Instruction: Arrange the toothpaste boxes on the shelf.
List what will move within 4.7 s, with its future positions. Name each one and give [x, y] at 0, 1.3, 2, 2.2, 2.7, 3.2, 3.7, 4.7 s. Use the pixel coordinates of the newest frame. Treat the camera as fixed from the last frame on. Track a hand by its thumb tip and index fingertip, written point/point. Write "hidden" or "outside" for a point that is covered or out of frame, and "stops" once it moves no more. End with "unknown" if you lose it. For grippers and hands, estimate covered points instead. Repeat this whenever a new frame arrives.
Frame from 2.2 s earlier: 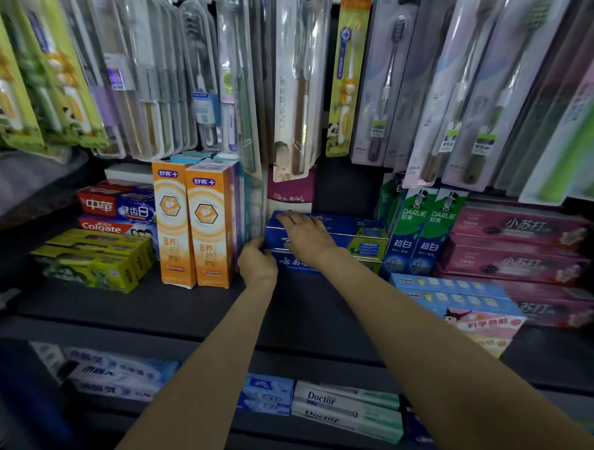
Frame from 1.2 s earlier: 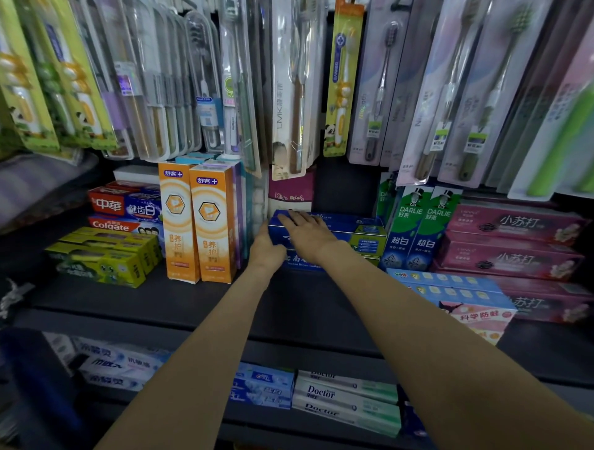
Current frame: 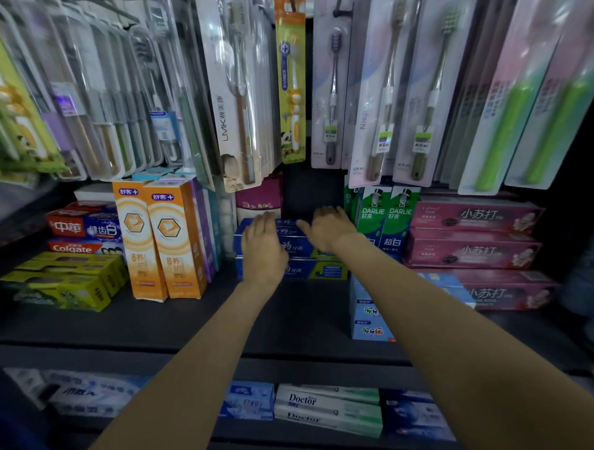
light blue children's toothpaste boxes: [408, 304] [408, 313] [414, 311] [405, 311] [311, 294] [298, 292] stops
pink baking soda toothpaste box: [497, 292] [497, 292] [497, 292] [497, 292] [497, 292] [497, 292] [470, 304] [472, 331]
pink baking soda toothpaste box: [473, 251] [473, 251] [473, 251] [473, 251] [473, 251] [467, 251] [464, 255] [462, 296]
pink baking soda toothpaste box: [476, 215] [476, 215] [476, 215] [476, 215] [476, 215] [476, 215] [476, 215] [461, 251]
left hand: [270, 242]/[266, 206] [340, 265]/[338, 238] [410, 331]/[400, 257] [372, 331]/[368, 268] [288, 312]/[276, 248] [423, 281]/[426, 249] [418, 304]/[423, 282] [418, 301]/[418, 250]
right hand: [299, 221]/[320, 211] [355, 267]/[360, 244] [461, 283]/[454, 264] [439, 294]/[440, 265] [340, 278]/[347, 254] [489, 260]/[477, 224] [464, 260]/[445, 226] [444, 261]/[421, 252]

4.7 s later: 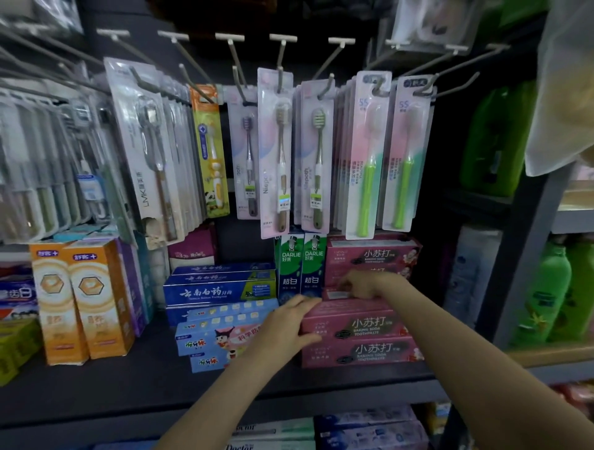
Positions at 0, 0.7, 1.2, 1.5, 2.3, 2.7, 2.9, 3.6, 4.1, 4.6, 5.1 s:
pink baking soda toothpaste box: [364, 352] [367, 356] [365, 357] [365, 357] [367, 355] [377, 337] [383, 326] [383, 315] [380, 312] stops
pink baking soda toothpaste box: [360, 322] [365, 324] [364, 325] [362, 328] [365, 325] [373, 308] [379, 300] [379, 289] [374, 286] stops
pink baking soda toothpaste box: [367, 283] [346, 279] [359, 298] [358, 298] [373, 294] [381, 280] [386, 271] [378, 262] [374, 259] stops
left hand: [324, 331]/[323, 287] [322, 336]/[321, 291] [320, 318]/[311, 292] [312, 308]/[308, 289] [320, 303]/[305, 285] [333, 288]/[324, 278] [342, 281]/[332, 273] [341, 282]/[323, 273] [336, 308]/[324, 296] [325, 304]/[317, 294] [324, 302]/[320, 297]
right hand: [352, 292]/[337, 286] [328, 274]/[328, 265] [328, 292]/[326, 282] [327, 292]/[325, 269] [341, 358]/[366, 364] [354, 333]/[374, 340] [362, 325]/[380, 330] [373, 304]/[391, 315] [369, 300]/[388, 293] [377, 272]/[385, 265] [350, 270]/[331, 239]

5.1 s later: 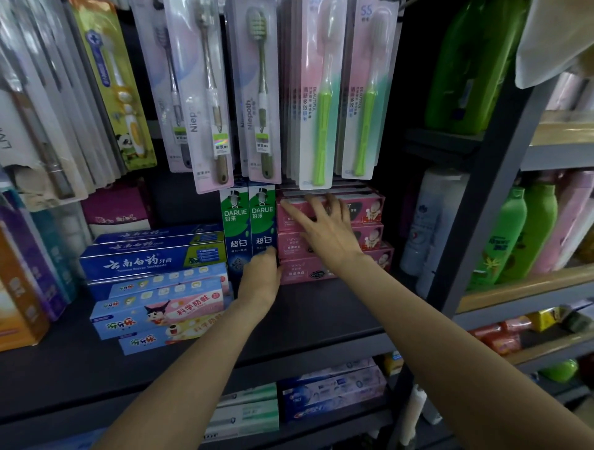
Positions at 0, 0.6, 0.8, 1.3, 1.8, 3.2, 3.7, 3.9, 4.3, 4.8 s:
light blue children's toothpaste boxes: [162, 311] [162, 311] [162, 311] [162, 311] [162, 311] [162, 311] [162, 311] [162, 311] [169, 310] [182, 307]
left hand: [281, 262]/[277, 257] [286, 251]/[275, 213] [286, 251]/[276, 212] [283, 249]/[276, 215] [282, 244]/[274, 218] [281, 255]/[275, 223] [279, 259]/[271, 225] [283, 302]/[285, 267] [117, 324]/[82, 294] [151, 322]/[131, 299]
right hand: [307, 226]/[285, 191] [335, 230]/[334, 186] [331, 225]/[334, 185] [321, 228]/[323, 188] [313, 222]/[296, 190] [343, 268]/[332, 228] [317, 249]/[295, 205] [291, 292]/[282, 253] [182, 310]/[209, 251] [196, 289]/[232, 265]

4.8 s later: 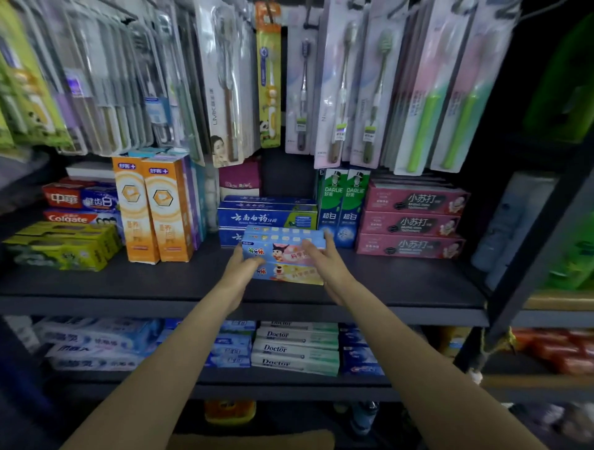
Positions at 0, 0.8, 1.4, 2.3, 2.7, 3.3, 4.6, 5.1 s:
light blue children's toothpaste boxes: [284, 255] [379, 256] [393, 252] [397, 249] [397, 249] [382, 250] [250, 240] [251, 232]
left hand: [266, 259]/[250, 242] [347, 266]/[338, 237] [362, 262]/[353, 233] [374, 252]/[363, 233] [371, 257]/[363, 234] [348, 258]/[350, 236] [212, 247]/[215, 240] [222, 251]/[230, 228]
right hand: [303, 239]/[325, 230] [417, 240]/[401, 246] [431, 237]/[415, 241] [437, 230]/[423, 235] [437, 228]/[430, 233] [416, 230]/[403, 237] [281, 215]/[283, 226] [252, 244]/[249, 233]

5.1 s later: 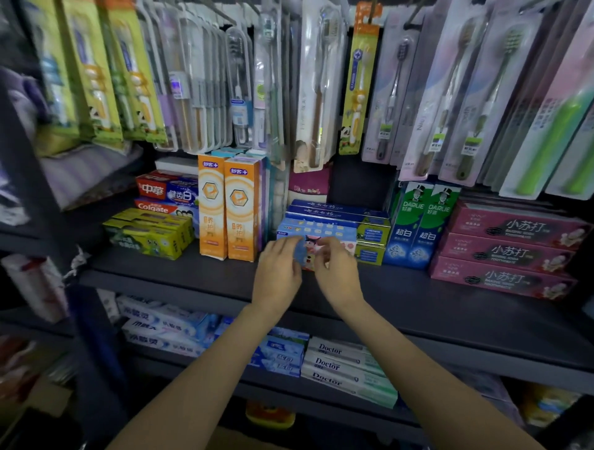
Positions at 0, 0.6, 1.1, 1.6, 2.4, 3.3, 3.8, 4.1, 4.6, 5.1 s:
white and blue Lengsuanling toothpaste boxes: [167, 328] [167, 328] [167, 328] [167, 328] [167, 328] [167, 328] [167, 328] [158, 322] [167, 321] [177, 318]
left hand: [289, 259]/[299, 235] [111, 265]/[121, 237] [98, 262]/[106, 230] [122, 254]/[125, 216] [129, 248]/[141, 213] [130, 338]/[143, 293] [137, 400]/[158, 361] [144, 386]/[162, 353] [141, 377]/[152, 342] [150, 344]/[150, 308]
right hand: [320, 255]/[317, 243] [169, 269]/[179, 240] [157, 255]/[172, 235] [168, 240]/[180, 216] [170, 243]/[175, 210] [195, 319]/[193, 285] [211, 388]/[207, 352] [185, 348]/[194, 317] [194, 329]/[187, 303] [149, 321]/[169, 285]

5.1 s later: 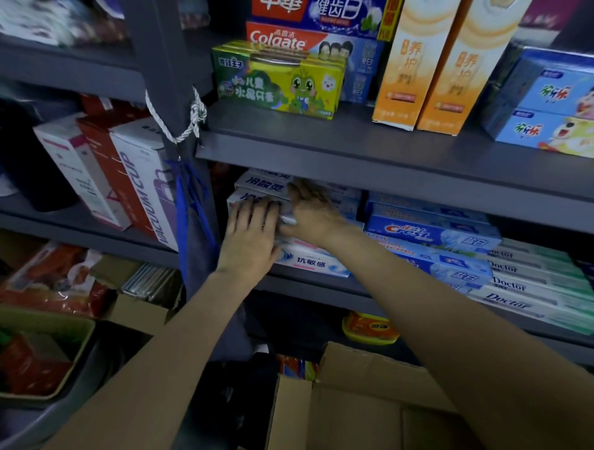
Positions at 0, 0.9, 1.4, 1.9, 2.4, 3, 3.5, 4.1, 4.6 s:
blue Crest toothpaste boxes: [432, 243] [432, 243] [432, 243] [432, 243] [432, 243] [432, 243] [432, 243] [442, 253] [446, 252]
left hand: [271, 255]/[269, 208] [284, 238]/[276, 189] [282, 237]/[275, 190] [282, 248]/[253, 189] [282, 259]/[281, 216] [261, 238]/[273, 210] [263, 250]/[283, 205] [371, 304]/[391, 264] [377, 289]/[397, 251]
right hand: [273, 224]/[287, 179] [277, 187]/[287, 176] [283, 197]/[287, 185] [281, 226]/[297, 195] [314, 233]/[332, 203] [310, 236]/[324, 200] [328, 242]/[340, 201] [482, 280]/[488, 257] [475, 271]/[480, 255]

